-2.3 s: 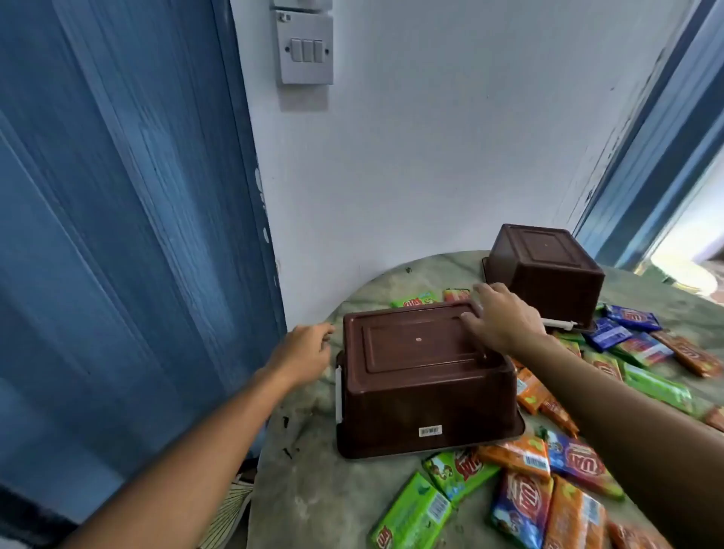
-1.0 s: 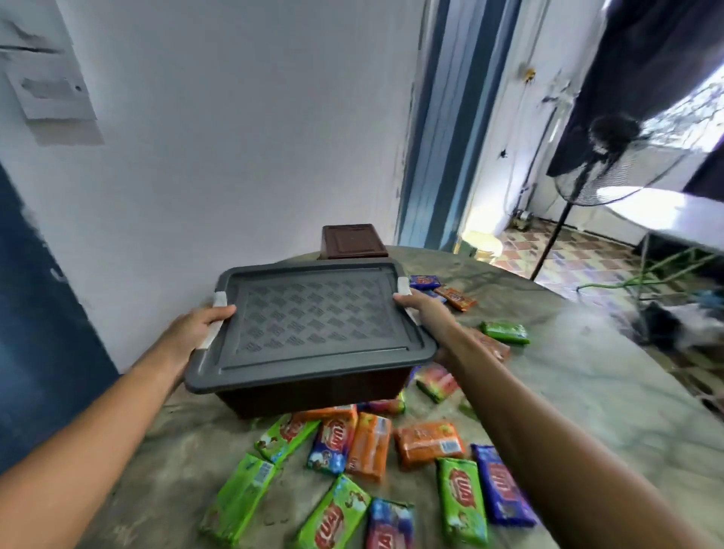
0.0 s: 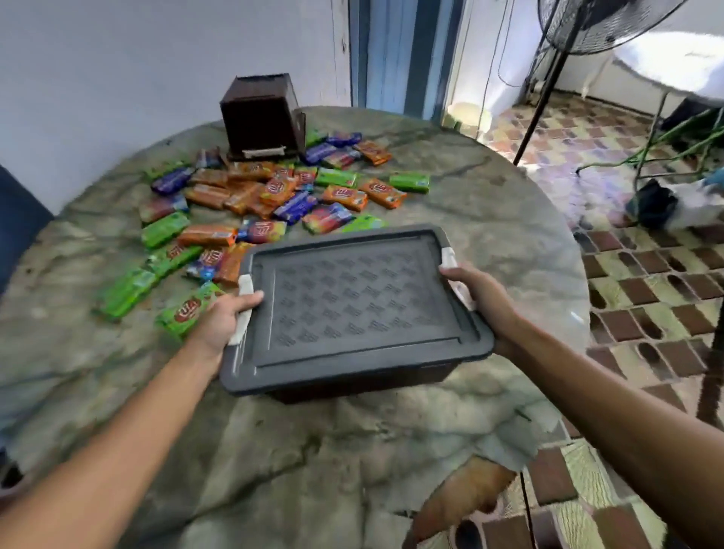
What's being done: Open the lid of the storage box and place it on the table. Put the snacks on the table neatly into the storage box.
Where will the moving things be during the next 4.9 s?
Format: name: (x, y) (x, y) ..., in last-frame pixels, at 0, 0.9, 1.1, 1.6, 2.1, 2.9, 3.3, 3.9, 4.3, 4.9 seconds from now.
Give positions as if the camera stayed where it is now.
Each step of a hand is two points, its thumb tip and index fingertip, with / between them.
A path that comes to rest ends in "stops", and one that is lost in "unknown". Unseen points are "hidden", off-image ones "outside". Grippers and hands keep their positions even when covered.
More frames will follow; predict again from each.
brown storage box with white latches: (362, 383) (336, 422) (335, 421) (320, 408) (320, 408) (320, 408) (320, 408) (335, 414) (392, 367) (379, 362)
gray plastic lid: (353, 306) (330, 400) (329, 398) (327, 397) (371, 277) (489, 246) (482, 232) stops
left hand: (261, 298)/(276, 294) (195, 414)/(187, 428) (183, 429)/(194, 420) (191, 400)/(193, 418) (271, 238)/(265, 256) (423, 235)/(411, 234) (285, 320)/(274, 287) (281, 341)/(285, 336) (324, 314)/(327, 306) (322, 303)/(278, 277)
right hand: (437, 272)/(421, 271) (420, 353)/(427, 338) (431, 375)/(423, 367) (424, 354)/(433, 368) (476, 263)/(481, 267) (540, 220)/(536, 212) (363, 274)/(344, 266) (383, 321)/(375, 314) (407, 288)/(402, 286) (355, 291)/(319, 270)

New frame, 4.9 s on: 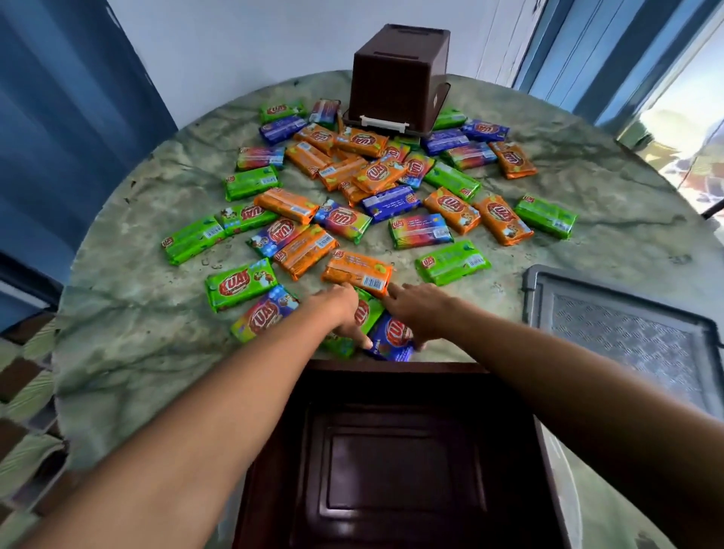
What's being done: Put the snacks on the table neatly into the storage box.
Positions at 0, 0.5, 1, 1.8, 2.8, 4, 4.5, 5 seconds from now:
brown storage box with white latches: (402, 464) (402, 464) (402, 464) (402, 464) (402, 464) (401, 486) (372, 433) (305, 348)
green snack packet: (355, 321) (349, 283) (360, 439) (359, 417) (327, 423) stops
blue snack packet: (393, 336) (453, 295) (413, 459) (402, 415) (408, 424) stops
rainbow snack packet: (264, 315) (264, 315) (264, 315) (264, 315) (277, 287) (263, 391) stops
orange snack packet: (359, 272) (359, 272) (359, 272) (359, 272) (345, 267) (353, 373) stops
green snack packet: (241, 284) (241, 284) (241, 284) (241, 284) (241, 284) (241, 284) (241, 284) (257, 281)
left hand: (371, 345)/(341, 287) (335, 328)/(351, 256) (333, 470)/(346, 422) (314, 423)/(341, 404) (286, 317)/(270, 281) (342, 398)/(355, 362) (291, 348)/(313, 334) (245, 264)/(252, 249)
right hand: (417, 343)/(387, 298) (468, 326)/(482, 278) (427, 491)/(440, 439) (428, 409)/(417, 402) (344, 286)/(352, 251) (459, 391)/(442, 356) (428, 337)/(424, 324) (330, 253)/(339, 251)

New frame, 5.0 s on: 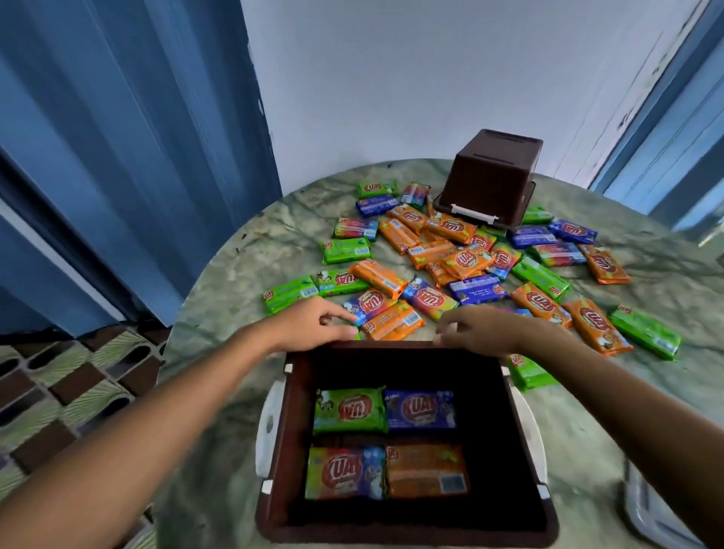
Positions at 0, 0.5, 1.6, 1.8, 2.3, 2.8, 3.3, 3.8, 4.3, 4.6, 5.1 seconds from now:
brown storage box with white latches: (402, 441) (402, 441) (402, 441) (402, 441) (402, 441) (398, 424) (390, 383) stops
green snack packet: (340, 347) (347, 340) (362, 402) (363, 403) (364, 406) (351, 364) stops
orange snack packet: (393, 321) (384, 331) (404, 402) (402, 404) (400, 406) (419, 378) stops
orange snack packet: (379, 277) (379, 277) (379, 277) (379, 277) (379, 277) (379, 277) (379, 277) (390, 284) (387, 252) (369, 374) (357, 410)
rainbow snack packet: (430, 299) (430, 299) (430, 299) (430, 299) (430, 299) (430, 299) (430, 299) (422, 300) (428, 254) (418, 371) (401, 415)
left hand: (353, 337)/(357, 322) (337, 342)/(347, 323) (337, 411)/(347, 394) (331, 406)/(341, 403) (350, 414)/(350, 397) (334, 340)/(342, 327) (379, 273)/(388, 254) (375, 290)/(396, 274) (371, 275)/(380, 240) (351, 404)/(361, 355) (346, 423)/(357, 398)
right hand: (433, 340)/(438, 337) (405, 340)/(384, 302) (424, 411)/(417, 387) (417, 404)/(410, 392) (405, 410)/(409, 397) (438, 344)/(437, 332) (431, 272)/(424, 261) (427, 316)/(429, 291) (427, 280)/(445, 253) (428, 405)/(432, 358) (417, 406)/(410, 389)

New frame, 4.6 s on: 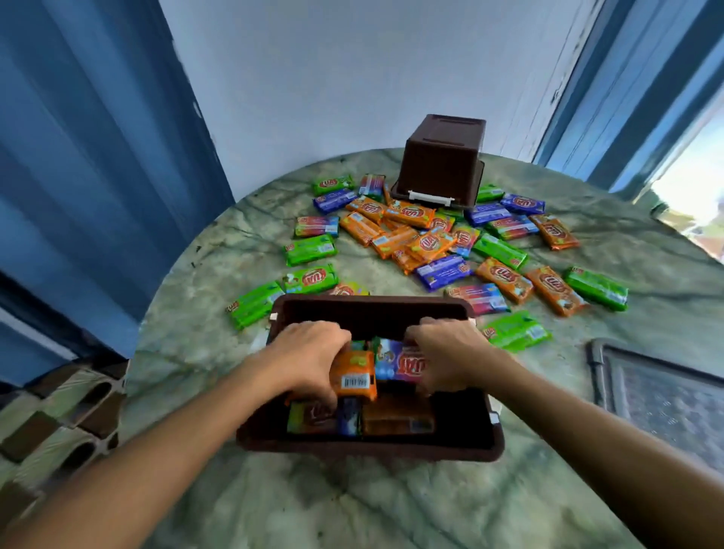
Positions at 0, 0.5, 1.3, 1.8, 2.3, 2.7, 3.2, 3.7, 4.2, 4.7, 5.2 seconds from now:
brown storage box with white latches: (371, 377) (371, 377) (382, 384) (298, 387) (287, 378) (287, 378) (287, 378) (287, 378) (300, 381) (350, 358) (350, 358)
orange snack packet: (352, 372) (345, 411) (241, 407) stops
rainbow snack packet: (400, 361) (390, 409) (324, 408) stops
green snack packet: (256, 304) (256, 304) (256, 304) (256, 304) (267, 295) (262, 275) (255, 343) (317, 315) stops
rainbow snack packet: (348, 290) (348, 290) (348, 290) (348, 290) (339, 301) (335, 281) (310, 349) (374, 330) stops
green snack packet: (309, 278) (309, 278) (309, 278) (309, 278) (309, 278) (309, 278) (309, 278) (309, 278) (309, 278) (309, 278) (328, 277)
left hand: (338, 407)/(341, 355) (335, 428)/(343, 399) (313, 324)/(328, 288) (227, 307)/(254, 291) (272, 305)/(266, 285) (260, 296)/(267, 263) (240, 367)/(256, 320) (244, 325)/(251, 316) (267, 301)/(256, 297) (338, 251)/(330, 256) (316, 282)/(318, 273)
right hand: (415, 394)/(412, 346) (404, 396)/(395, 381) (403, 322)/(410, 286) (316, 313)/(341, 304) (353, 307)/(330, 287) (335, 294)/(339, 267) (304, 361)/(316, 326) (311, 334)/(311, 324) (353, 308)/(351, 289) (397, 262)/(397, 270) (426, 255)/(414, 230)

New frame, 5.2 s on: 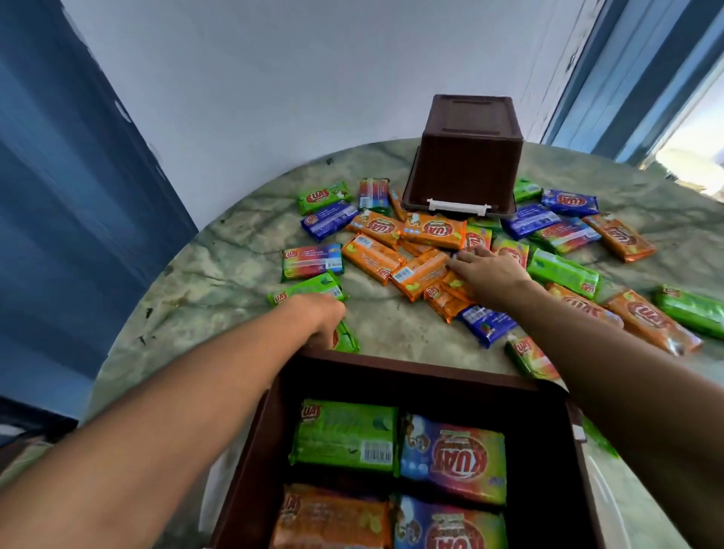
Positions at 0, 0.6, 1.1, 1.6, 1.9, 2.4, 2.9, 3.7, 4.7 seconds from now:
green snack packet: (345, 436) (345, 436) (345, 436) (375, 440) (348, 423) (347, 416) (346, 412) (341, 415) hidden
rainbow snack packet: (454, 458) (454, 458) (454, 458) (418, 450) (445, 443) (444, 439) (444, 431) (439, 428) (448, 431)
green snack packet: (339, 337) (345, 436) (351, 527) (334, 526) (354, 525) (361, 502) (361, 499) hidden hidden
orange snack packet: (464, 277) (448, 453) (430, 541) (450, 548) (429, 538) (416, 520) (406, 511) (436, 517) (405, 515)
left hand: (325, 346)/(324, 330) (338, 494)/(375, 395) outside/(393, 436) (343, 457)/(375, 419) outside/(404, 432) outside/(406, 427) (340, 530)/(402, 422) (407, 542)/(438, 427) unknown
right hand: (469, 290)/(447, 256) (455, 522)/(460, 430) outside/(430, 455) (434, 476)/(415, 425) outside/(420, 426) (446, 540)/(416, 420) (427, 504)/(445, 473) (449, 446)/(468, 412) (418, 470)/(413, 408)

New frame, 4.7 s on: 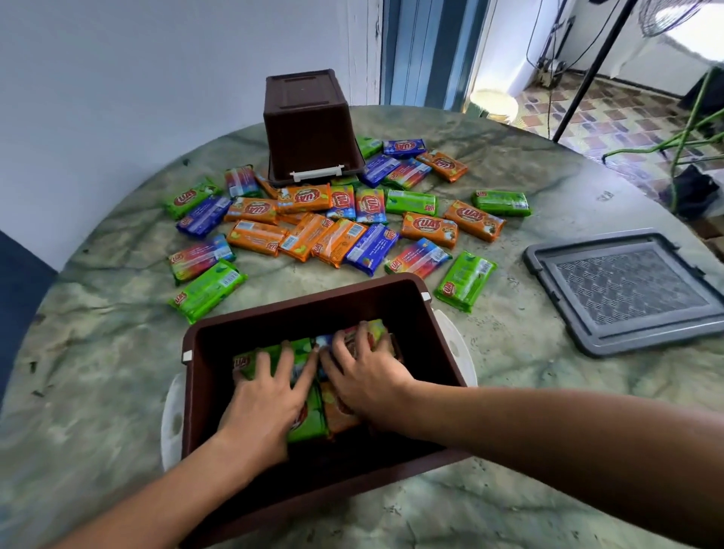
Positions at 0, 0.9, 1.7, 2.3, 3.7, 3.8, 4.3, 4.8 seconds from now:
brown storage box with white latches: (317, 402) (317, 402) (262, 379) (291, 369) stops
rainbow snack packet: (353, 340) (288, 331) (288, 331) (288, 331) hidden hidden hidden hidden
orange snack packet: (339, 410) (301, 373) stops
rainbow snack packet: (200, 258) (200, 258) (200, 258) (209, 254) (197, 346) stops
orange snack packet: (257, 237) (257, 237) (257, 237) (243, 235) (279, 324) stops
orange snack packet: (305, 235) (305, 235) (305, 235) (305, 235) (305, 235) (305, 235) (298, 248) (297, 243)
right hand: (338, 373)/(322, 333) (376, 285)/(372, 254) (268, 278)/(293, 275) (246, 246)/(249, 221) (259, 209)/(244, 203) (290, 219)/(271, 211) (286, 252)/(267, 238) (283, 249)/(269, 238)

